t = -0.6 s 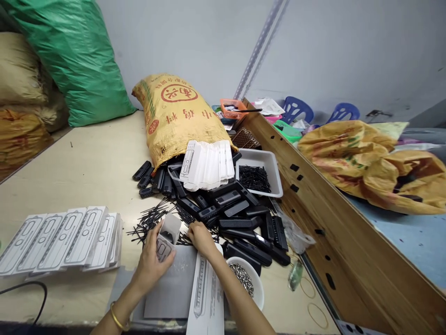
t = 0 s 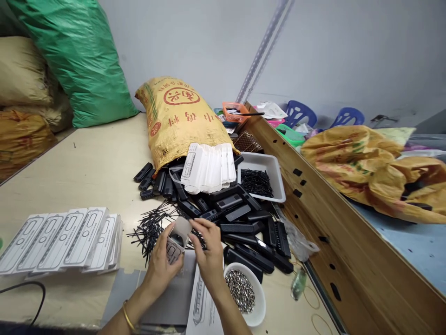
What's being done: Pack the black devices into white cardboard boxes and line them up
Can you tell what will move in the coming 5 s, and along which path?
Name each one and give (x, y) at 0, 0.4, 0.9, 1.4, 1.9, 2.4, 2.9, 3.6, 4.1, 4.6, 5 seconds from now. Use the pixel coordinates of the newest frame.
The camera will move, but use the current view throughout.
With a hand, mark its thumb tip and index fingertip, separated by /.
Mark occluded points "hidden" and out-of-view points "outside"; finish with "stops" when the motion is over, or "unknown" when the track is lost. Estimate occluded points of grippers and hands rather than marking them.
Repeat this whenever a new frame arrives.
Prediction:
white cardboard box: (176, 242) (175, 241) (152, 232) (79, 227) (108, 214) (128, 204) (126, 206) (110, 230) (106, 229) stops
black device: (149, 194) (149, 194) (149, 194) (149, 194) (149, 194) (149, 194) (149, 194) (149, 194) (152, 207) (167, 221) (174, 237)
left hand: (179, 253)/(176, 225) (183, 250)/(172, 225) (157, 234)/(151, 217) (95, 213)/(97, 199) (129, 208)/(131, 197) (153, 204)/(150, 196) (128, 199)/(124, 184) (114, 220)/(122, 201) (151, 210)/(150, 206) (166, 223)/(169, 214) (174, 231)/(179, 228)
right hand: (189, 232)/(188, 222) (179, 244)/(177, 239) (188, 250)/(187, 233) (189, 244)/(189, 237) (229, 268)/(228, 271) (234, 275)/(231, 276) (232, 270)/(229, 271) (233, 272)/(229, 271) (230, 262)/(228, 261) (208, 249)/(206, 248) (195, 255)/(191, 254)

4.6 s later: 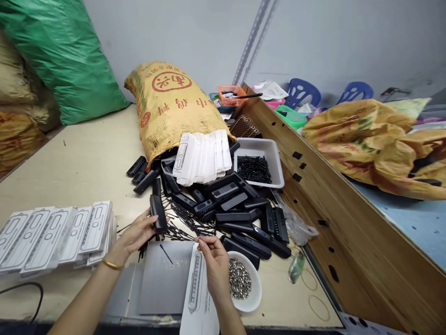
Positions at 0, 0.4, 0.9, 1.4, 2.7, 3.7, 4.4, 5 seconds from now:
black device: (158, 214) (164, 230) (154, 235) (137, 234) (170, 223) (170, 223) (170, 223) (166, 219)
white cardboard box: (198, 288) (198, 288) (198, 288) (198, 288) (183, 275) (177, 285) (162, 285) (141, 244)
left hand: (158, 216)/(161, 207) (165, 224)/(171, 221) (157, 239)/(159, 229) (145, 234)/(148, 224) (186, 254)/(180, 225) (183, 257)/(167, 227) (170, 247)/(155, 222) (146, 243)/(137, 223)
right hand: (199, 240)/(199, 239) (186, 247)/(182, 247) (184, 255)/(181, 247) (171, 240)/(169, 243) (203, 239)/(199, 231) (183, 227)/(184, 234) (180, 251)/(181, 237) (176, 217)/(169, 204)

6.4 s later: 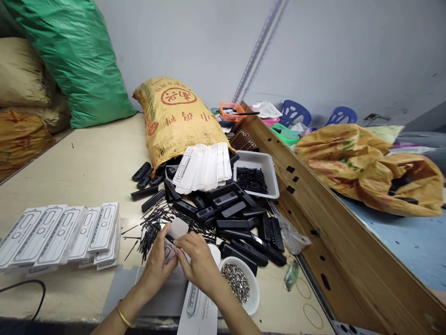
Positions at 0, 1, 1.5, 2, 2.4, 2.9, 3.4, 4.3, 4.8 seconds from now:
white cardboard box: (172, 242) (152, 234) (80, 239) stops
black device: (153, 200) (153, 200) (160, 197) (175, 238) (167, 239) (169, 240) (180, 260) (172, 227) (172, 227)
white cardboard box: (198, 300) (198, 300) (198, 300) (198, 300) (198, 300) (198, 300) (198, 300) (190, 286) (195, 279)
left hand: (175, 252)/(169, 225) (155, 234)/(148, 217) (162, 201)/(160, 190) (173, 232)/(168, 218) (164, 229)/(167, 225) (166, 231)/(166, 223) (177, 253)/(171, 237) (201, 265)/(208, 263) (198, 252)/(192, 233)
right hand: (178, 248)/(170, 248) (195, 248)/(192, 234) (233, 271)/(232, 277) (220, 261)/(221, 261) (194, 249)/(193, 249) (194, 251)/(191, 255) (220, 257)/(218, 251) (209, 249)/(215, 249) (204, 241)/(197, 240)

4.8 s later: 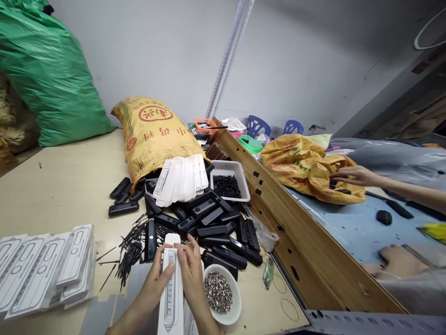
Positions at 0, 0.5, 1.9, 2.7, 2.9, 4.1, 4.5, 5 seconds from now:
black device: (150, 239) (150, 239) (136, 250) (154, 249) hidden hidden hidden hidden
white cardboard box: (171, 287) (170, 298) (134, 255) (153, 250) (159, 252) (67, 257) stops
black device: (123, 208) (123, 208) (123, 208) (123, 208) (123, 208) (125, 204) (134, 211) (157, 251)
left hand: (175, 259)/(170, 242) (175, 265)/(155, 241) (144, 261)/(137, 240) (160, 260)/(155, 234) (165, 265)/(163, 246) (118, 213)/(124, 201) (128, 217)/(130, 211) (148, 236)/(152, 231)
right hand: (181, 248)/(175, 249) (176, 243)/(176, 250) (164, 240)/(160, 242) (165, 248)/(163, 237) (165, 239)/(162, 240) (211, 275)/(210, 277) (212, 272)/(213, 276) (183, 257)/(182, 256)

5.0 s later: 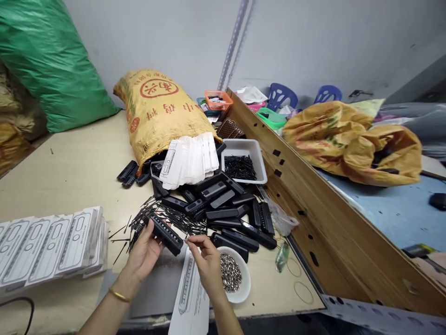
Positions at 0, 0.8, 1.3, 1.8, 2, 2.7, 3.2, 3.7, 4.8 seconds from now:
black device: (165, 234) (162, 235) (161, 235) (155, 234) (152, 239) (154, 235) (154, 232) (162, 230) (171, 243)
left hand: (154, 220)/(158, 215) (152, 225)/(160, 218) (149, 224)/(156, 216) (144, 225)/(147, 216) (144, 227)/(147, 221) (141, 234)/(142, 223) (146, 223)/(149, 217) (157, 216)/(157, 206) (146, 249)/(145, 251)
right hand: (190, 242)/(189, 240) (184, 244)/(182, 245) (183, 244)/(182, 246) (179, 247)/(176, 250) (176, 251)/(170, 252) (179, 251)/(174, 250) (214, 249)/(214, 251) (185, 223)/(184, 209) (190, 226)/(195, 226)

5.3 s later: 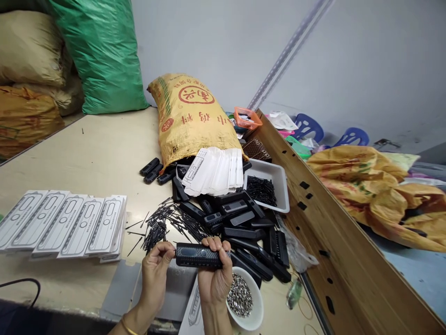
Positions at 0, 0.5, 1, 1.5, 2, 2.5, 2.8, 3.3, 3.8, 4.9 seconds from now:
black device: (199, 256) (206, 260) (213, 264) (209, 253) (176, 245) (174, 227) stops
white cardboard box: (194, 305) (194, 305) (194, 305) (194, 305) (194, 305) (199, 311) (202, 274) (205, 290) (196, 299) (169, 230)
left hand: (174, 248)/(172, 250) (151, 235)/(151, 223) (176, 241)/(184, 238) (193, 262)/(188, 239) (184, 247)/(181, 222) (192, 317)/(200, 273) (201, 278)/(196, 249) (206, 261)/(194, 235) (198, 264)/(182, 233) (172, 237)/(163, 218)

